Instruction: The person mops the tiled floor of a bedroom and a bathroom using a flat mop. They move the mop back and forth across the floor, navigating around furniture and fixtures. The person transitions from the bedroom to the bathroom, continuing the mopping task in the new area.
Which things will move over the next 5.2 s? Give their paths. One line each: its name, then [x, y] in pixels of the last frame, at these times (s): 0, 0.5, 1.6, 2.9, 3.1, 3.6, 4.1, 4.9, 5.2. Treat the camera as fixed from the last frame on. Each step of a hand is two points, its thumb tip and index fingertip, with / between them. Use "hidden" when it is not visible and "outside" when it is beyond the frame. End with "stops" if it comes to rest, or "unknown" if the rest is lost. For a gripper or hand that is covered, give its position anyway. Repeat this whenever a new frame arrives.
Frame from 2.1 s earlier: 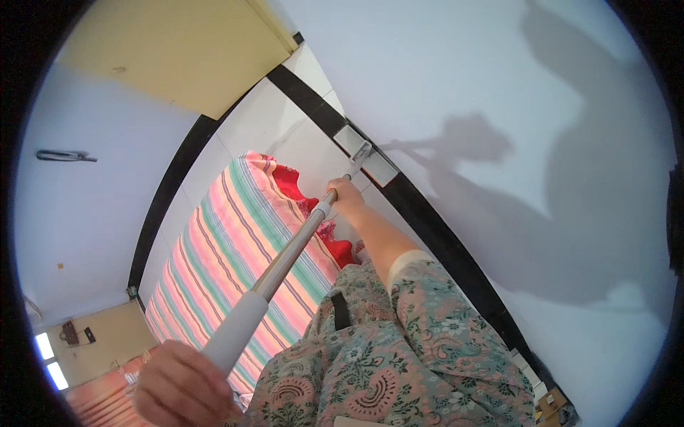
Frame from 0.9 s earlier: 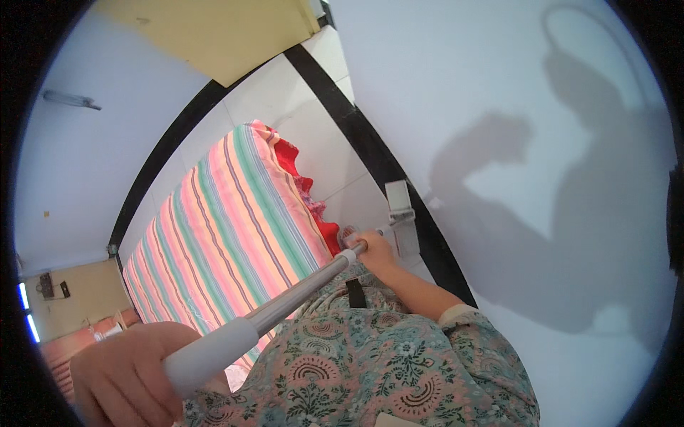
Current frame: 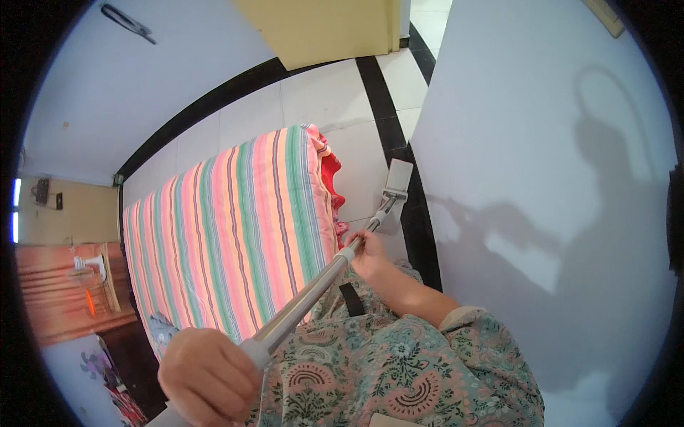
flat mop with metal pole and white grip: [345, 255] [366, 266] [297, 96] [313, 74] [313, 70] [294, 58] [235, 31] [278, 19] [320, 10]
left hand: outside outside [132, 64]/[136, 75] [210, 2]/[207, 8] outside/[207, 3] [184, 11]/[182, 19] unknown
right hand: [359, 229]/[357, 232] [355, 237]/[357, 243] [316, 132]/[317, 136] [320, 119]/[319, 118] [320, 116]/[318, 114] [309, 101]/[310, 102] [246, 72]/[246, 73] [281, 63]/[288, 67] [333, 55]/[335, 56]

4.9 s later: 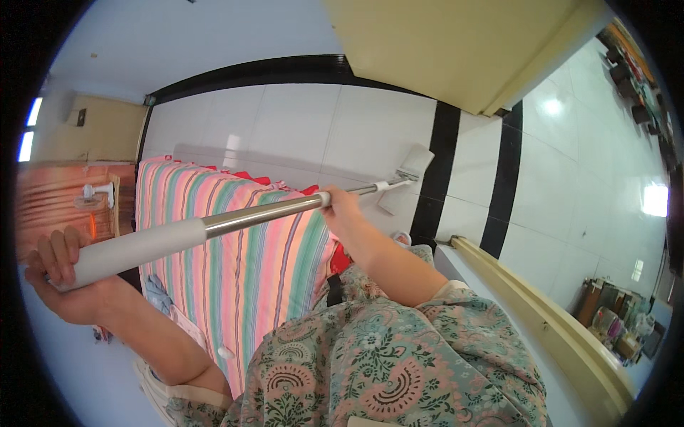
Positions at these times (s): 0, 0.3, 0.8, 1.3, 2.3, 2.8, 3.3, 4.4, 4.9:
flat mop with metal pole and white grip: [323, 200] [400, 213] [304, 238] [228, 234] [428, 55] [450, 51] [346, 21] [523, 59] [560, 69]
left hand: [39, 262]/[54, 282] [104, 246]/[131, 264] [96, 354]/[106, 348] [113, 364]/[130, 367] outside outside unknown
right hand: [326, 186]/[334, 190] [400, 194]/[403, 196] [323, 209]/[321, 211] [244, 220]/[252, 218] [414, 88]/[413, 90] [443, 89]/[442, 91] [350, 61]/[349, 64] [480, 81]/[481, 92] [524, 102]/[523, 101]

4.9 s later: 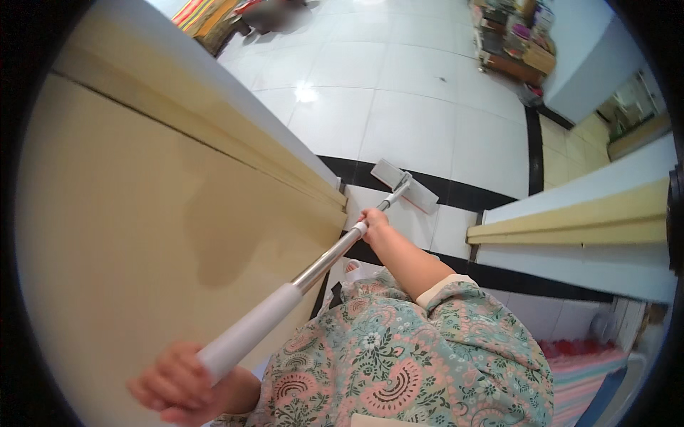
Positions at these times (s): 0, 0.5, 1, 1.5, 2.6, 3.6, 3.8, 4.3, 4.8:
flat mop with metal pole and white grip: [360, 228] [375, 269] [455, 306] [434, 267] [532, 280] [511, 223] [545, 220] [550, 228] [557, 214]
left hand: [165, 414]/[165, 406] [41, 253]/[44, 246] [450, 287]/[433, 256] [301, 346]/[269, 288] unknown
right hand: [363, 211]/[363, 213] [374, 244]/[375, 243] [441, 285]/[442, 287] [411, 240]/[411, 241] [482, 251]/[479, 255] [471, 213]/[479, 221] [524, 257]/[548, 262] unknown

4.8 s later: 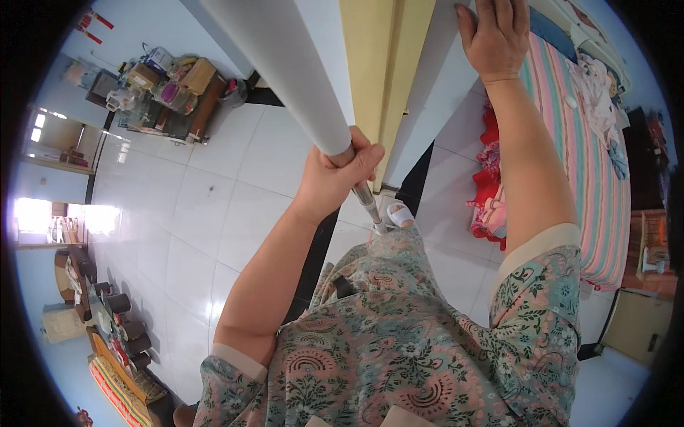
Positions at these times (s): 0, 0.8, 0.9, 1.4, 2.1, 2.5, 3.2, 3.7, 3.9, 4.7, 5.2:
flat mop with metal pole and white grip: [368, 203] [345, 201] [346, 198] [332, 212] [320, 260] [389, 290] [513, 281] [483, 282] [425, 275] [351, 240] [296, 208]
left hand: [374, 145]/[364, 158] [323, 152]/[313, 159] [322, 150]/[313, 158] [286, 178]/[275, 192] [260, 256]/[255, 268] [331, 302]/[324, 313] [581, 374]/[563, 357] [498, 400]/[463, 398] [355, 413]/[322, 403] [192, 289]/[187, 285] [145, 192]/[150, 193]
right hand: [467, 10]/outside [472, 13]/outside [474, 13]/outside [483, 15]/outside [471, 21]/outside [400, 238]/[405, 208] [467, 262]/[470, 257] [445, 262]/[446, 257] [404, 259]/[403, 254] [365, 246]/[364, 231] [329, 219]/[334, 213]

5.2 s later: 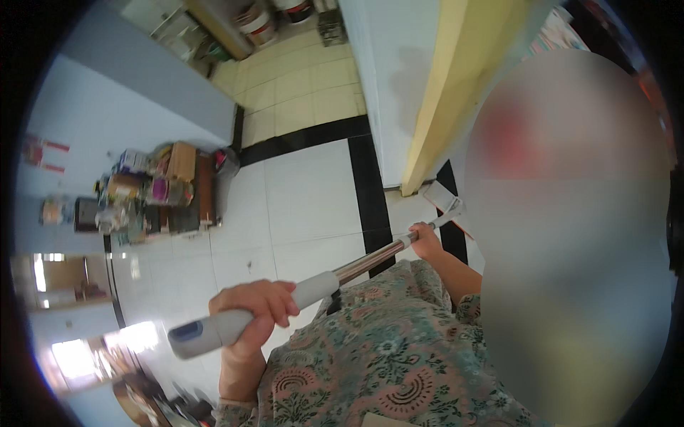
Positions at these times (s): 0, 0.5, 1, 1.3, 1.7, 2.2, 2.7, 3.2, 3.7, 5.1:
flat mop with metal pole and white grip: [405, 241] [262, 299] [333, 353] [358, 348] [277, 333] [234, 342] [340, 362] [229, 336] [275, 378] outside
left hand: [266, 321]/[266, 316] [113, 348]/[115, 340] [177, 403]/[177, 391] [280, 396]/[280, 395] [165, 355]/[167, 350] [107, 355]/[104, 340] [226, 391]/[228, 391] [103, 343]/[101, 326] [165, 372]/[166, 365] outside
right hand: [408, 238]/[410, 230] [295, 282]/[297, 278] [360, 309]/[363, 305] [383, 317]/[393, 307] [298, 307]/[303, 299] [247, 313]/[253, 310] [350, 324]/[357, 320] [244, 305]/[248, 304] [294, 344]/[296, 344] [328, 394]/[329, 395]

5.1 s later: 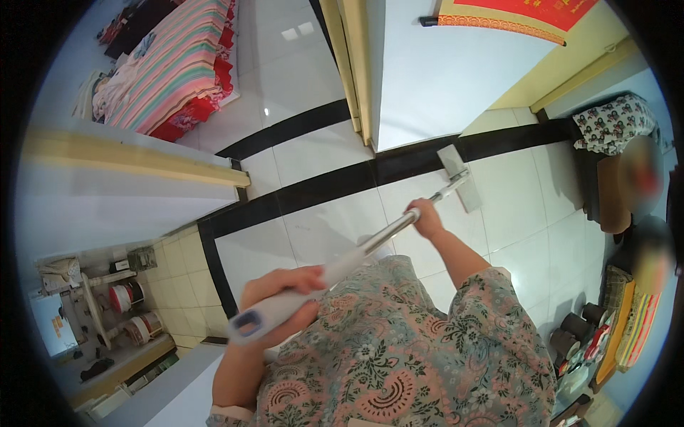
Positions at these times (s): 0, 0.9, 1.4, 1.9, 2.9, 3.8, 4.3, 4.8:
flat mop with metal pole and white grip: [413, 215] [324, 263] [369, 226] [221, 310] [203, 283] [505, 359] [537, 364] [432, 371]
left hand: [313, 309]/[306, 293] [151, 394]/[138, 377] [245, 315]/[239, 299] [155, 426]/[148, 422] [154, 411]/[166, 419] unknown
right hand: [407, 215]/[408, 212] [323, 268]/[319, 263] [379, 224]/[377, 221] [247, 305]/[242, 303] [257, 280]/[251, 285] [494, 314]/[499, 316] [520, 325]/[522, 326] [408, 324]/[410, 326]

